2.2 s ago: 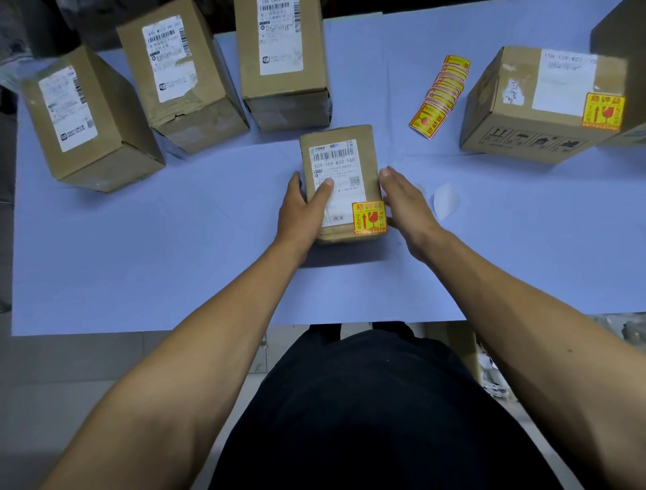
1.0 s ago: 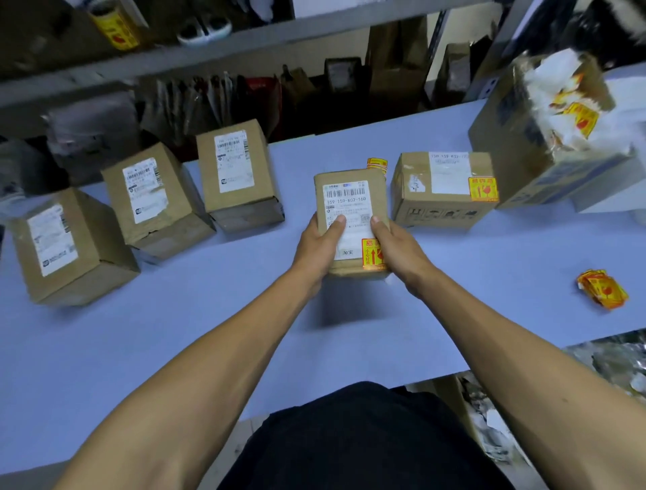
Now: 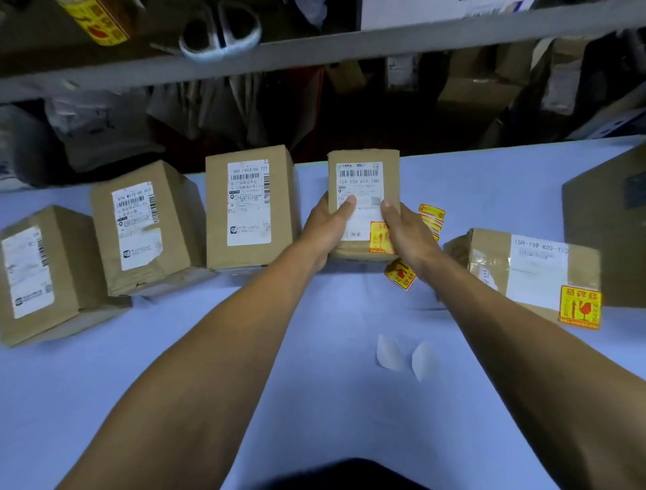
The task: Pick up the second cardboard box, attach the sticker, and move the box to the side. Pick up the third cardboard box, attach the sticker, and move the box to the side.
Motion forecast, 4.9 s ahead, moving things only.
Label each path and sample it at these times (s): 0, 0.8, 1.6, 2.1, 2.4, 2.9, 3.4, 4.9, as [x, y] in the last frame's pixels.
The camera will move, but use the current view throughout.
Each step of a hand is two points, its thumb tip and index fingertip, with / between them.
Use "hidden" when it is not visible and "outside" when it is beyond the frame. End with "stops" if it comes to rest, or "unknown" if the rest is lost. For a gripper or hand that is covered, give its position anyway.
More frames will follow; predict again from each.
taped cardboard box with shipping label: [251, 208] [251, 208] [259, 220] [263, 222] [262, 250] [289, 345] [297, 348] [298, 355]
left hand: [351, 197]/[350, 194] [259, 226]/[246, 185] [244, 225]/[213, 194] [233, 203]/[234, 203] [227, 236]/[221, 230] [261, 351]/[258, 335] [275, 353]/[254, 327] [320, 350]/[308, 300]
right hand: [385, 198]/[373, 203] [353, 227]/[363, 191] [260, 228]/[288, 188] [262, 200]/[287, 193] [263, 237]/[289, 218] [301, 344]/[322, 314] [312, 348]/[326, 319] [407, 303]/[407, 292]

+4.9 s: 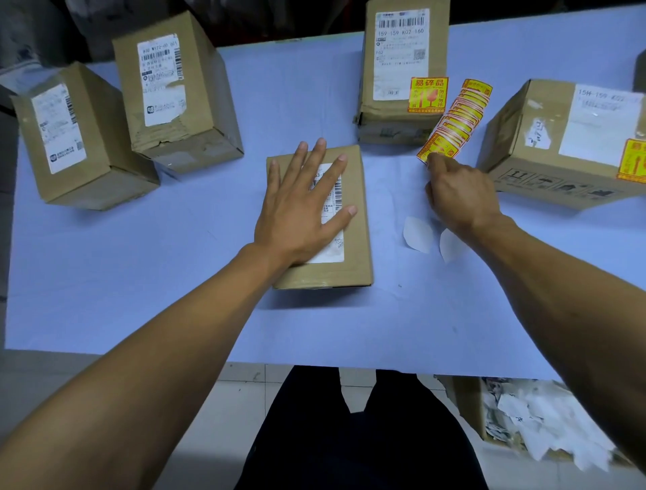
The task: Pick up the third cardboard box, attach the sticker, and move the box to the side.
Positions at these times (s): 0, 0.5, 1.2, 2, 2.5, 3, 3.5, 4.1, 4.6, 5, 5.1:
yellow and red fragile sticker: [434, 151] [438, 156] [329, 198] [322, 214] [290, 215] [282, 208] [277, 206] [301, 162] [295, 163] [297, 158] [299, 156]
left hand: [349, 205]/[339, 156] [349, 206]/[342, 165] [324, 200]/[322, 196] [323, 210]/[334, 207] [312, 205]/[313, 218] [304, 206]/[304, 216] [299, 204]/[305, 208] [303, 183]/[307, 168] [290, 172]/[297, 159] [290, 167]/[297, 158] [288, 165]/[293, 157]
right hand: [441, 176]/[442, 167] [446, 168]/[440, 158] [381, 220]/[348, 191] [336, 215]/[334, 215] [328, 204]/[311, 224] [324, 198]/[308, 213] [311, 198]/[300, 211] [314, 163]/[307, 182] [306, 158]/[294, 174] [308, 155]/[295, 169] [307, 152]/[295, 168]

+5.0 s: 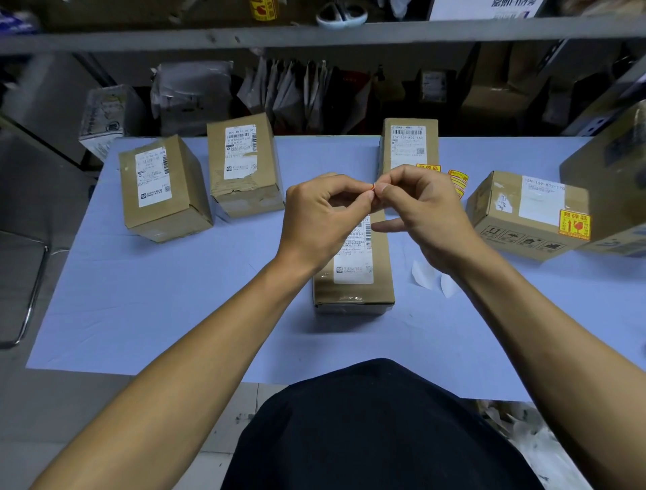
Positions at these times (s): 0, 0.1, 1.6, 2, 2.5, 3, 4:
yellow and red fragile sticker: [372, 189] [373, 188] [366, 239] [378, 245] [389, 237] [383, 239] [382, 286]
left hand: [366, 195]/[372, 189] [365, 193]/[369, 189] [346, 227]/[350, 235] [355, 237]/[360, 243] [339, 224]/[352, 232] [376, 241]/[375, 249] [366, 281]/[359, 292]
right hand: [378, 188]/[373, 194] [378, 187]/[373, 193] [438, 274]/[433, 283] [407, 260]/[414, 250] [394, 240]/[393, 243] [395, 238]/[400, 238] [396, 281]/[392, 288]

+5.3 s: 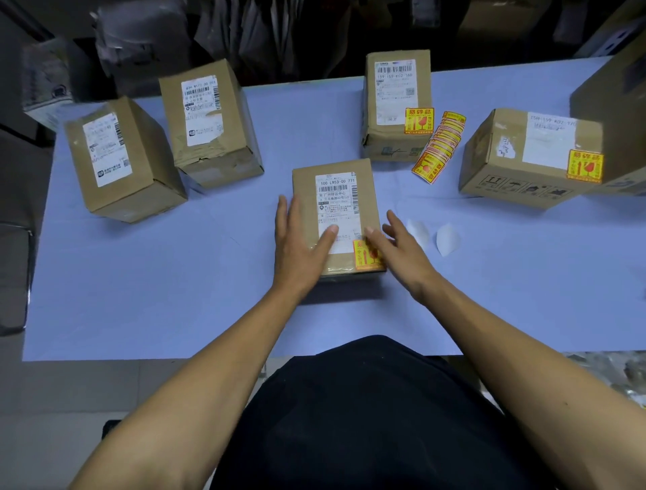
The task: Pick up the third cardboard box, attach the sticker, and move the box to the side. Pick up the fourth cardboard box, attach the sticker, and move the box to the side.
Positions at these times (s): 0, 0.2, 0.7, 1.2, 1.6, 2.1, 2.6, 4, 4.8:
taped cardboard box with shipping label: [337, 219] [337, 218] [310, 168] [302, 100] [304, 100] [306, 107] stops
torn cardboard box with shipping label: [210, 124] [210, 124] [210, 124] [210, 124] [210, 124] [210, 124] [216, 128] [247, 233] [356, 232]
yellow and red fragile sticker: [368, 254] [367, 254] [341, 206] [329, 128] [330, 130] [331, 128] stops
left hand: [331, 226]/[296, 197] [325, 217]/[309, 213] [295, 168]/[289, 165] [288, 86]/[285, 102] [290, 87]/[267, 96] [226, 105]/[209, 73] [205, 143]/[185, 117] [209, 228]/[216, 219] [336, 222]/[330, 218]
right hand: [365, 227]/[387, 209] [357, 219]/[372, 210] [332, 169]/[335, 162] [319, 93]/[319, 103] [317, 94]/[319, 99] [284, 120]/[285, 88] [221, 147]/[226, 115] [249, 215]/[254, 215] [384, 213]/[376, 220]

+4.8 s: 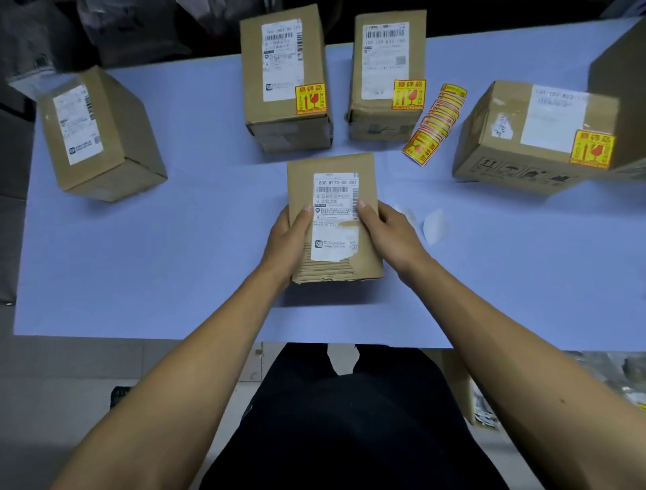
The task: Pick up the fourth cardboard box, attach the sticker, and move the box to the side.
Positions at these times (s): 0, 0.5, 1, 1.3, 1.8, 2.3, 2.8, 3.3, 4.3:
yellow and red fragile sticker: hidden [416, 147] [411, 151] [414, 150] [414, 158] [364, 179] [316, 189] [275, 182] [245, 174]
left hand: [311, 207]/[308, 202] [361, 201]/[350, 160] [360, 199]/[350, 159] [359, 200]/[350, 159] [359, 201]/[351, 161] [342, 159]/[355, 190] [306, 187]/[303, 191] [288, 177]/[282, 175] [286, 185]/[271, 182]
right hand: [360, 199]/[356, 206] [412, 167]/[421, 145] [416, 162]/[424, 152] [425, 160]/[428, 158] [423, 162]/[424, 163] [382, 184]/[379, 176] [340, 191]/[328, 192] [314, 196]/[303, 207] [283, 192]/[271, 203]

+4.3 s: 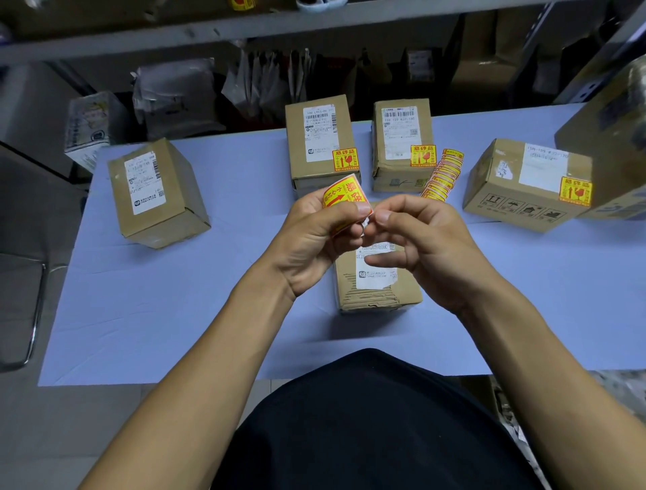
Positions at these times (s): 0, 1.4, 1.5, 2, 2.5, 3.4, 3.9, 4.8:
yellow and red fragile sticker: [346, 200] [371, 181] [385, 185] [393, 217] [368, 216] [380, 243] [397, 228] [408, 283]
white sticker backing paper: hidden hidden hidden hidden [431, 245] hidden hidden [442, 256]
left hand: [370, 210]/[362, 207] [384, 204]/[374, 193] [387, 205]/[390, 196] [392, 205]/[396, 205] [346, 212]/[352, 212] [365, 239]/[368, 239] [383, 241]/[386, 243] [387, 279]/[390, 286]
right hand: [374, 213]/[369, 220] [388, 205]/[385, 214] [389, 201]/[388, 213] [396, 202]/[396, 211] [445, 242]/[441, 251] [403, 257]/[395, 243] [399, 241]/[394, 239] [417, 278]/[418, 288]

